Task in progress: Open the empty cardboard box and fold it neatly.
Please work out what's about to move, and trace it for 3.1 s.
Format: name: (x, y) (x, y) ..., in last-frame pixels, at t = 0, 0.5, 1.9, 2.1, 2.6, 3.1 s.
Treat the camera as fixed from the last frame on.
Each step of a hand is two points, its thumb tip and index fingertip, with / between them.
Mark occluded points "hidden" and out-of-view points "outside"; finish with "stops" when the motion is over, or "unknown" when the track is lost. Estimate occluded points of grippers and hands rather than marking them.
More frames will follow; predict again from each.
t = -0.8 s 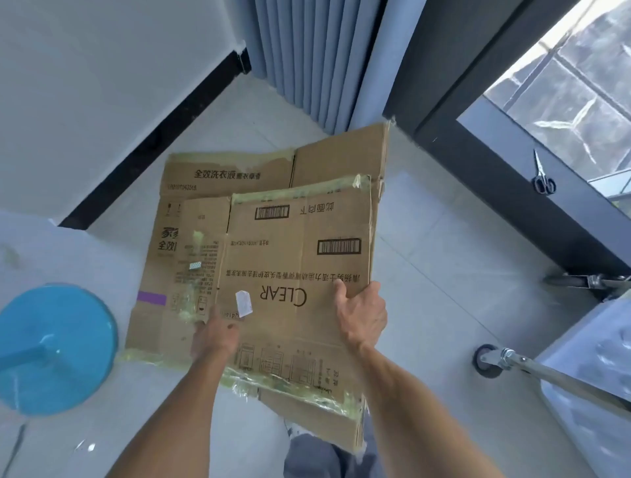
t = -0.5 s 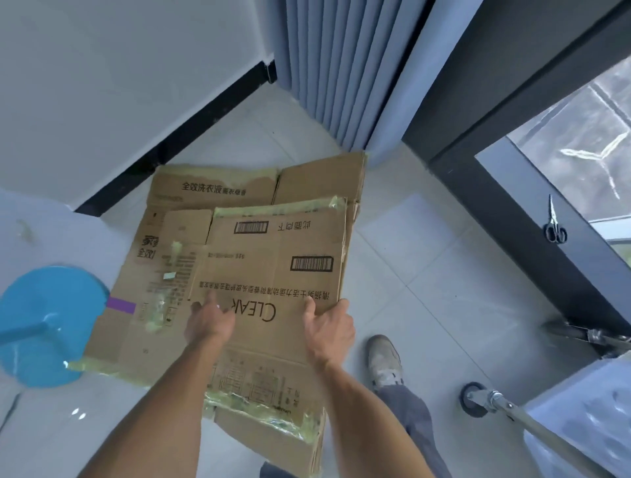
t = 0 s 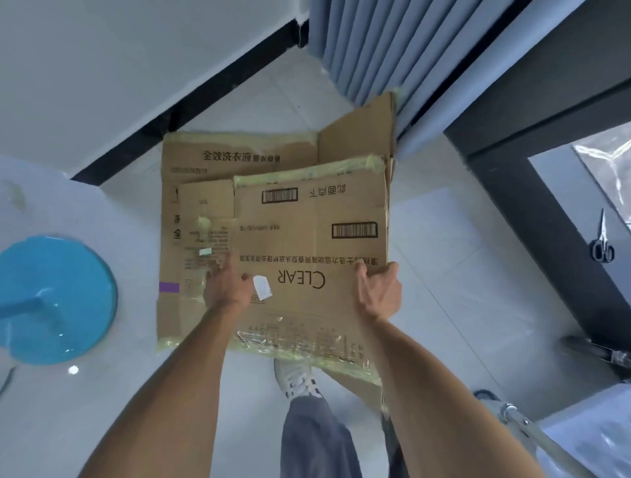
stack of flattened cardboard boxes: (276, 246) (282, 271) (252, 220) (249, 206) stops
left hand: (244, 274)/(231, 253) (183, 276)/(153, 270) (156, 293)/(150, 314) (206, 271)/(178, 273) (275, 254)/(230, 242) (250, 245)/(225, 229)
right hand: (362, 260)/(379, 275) (383, 286)/(380, 314) (322, 170)/(355, 155) (293, 213)/(305, 176) (313, 234)/(284, 205) (315, 235)/(280, 201)

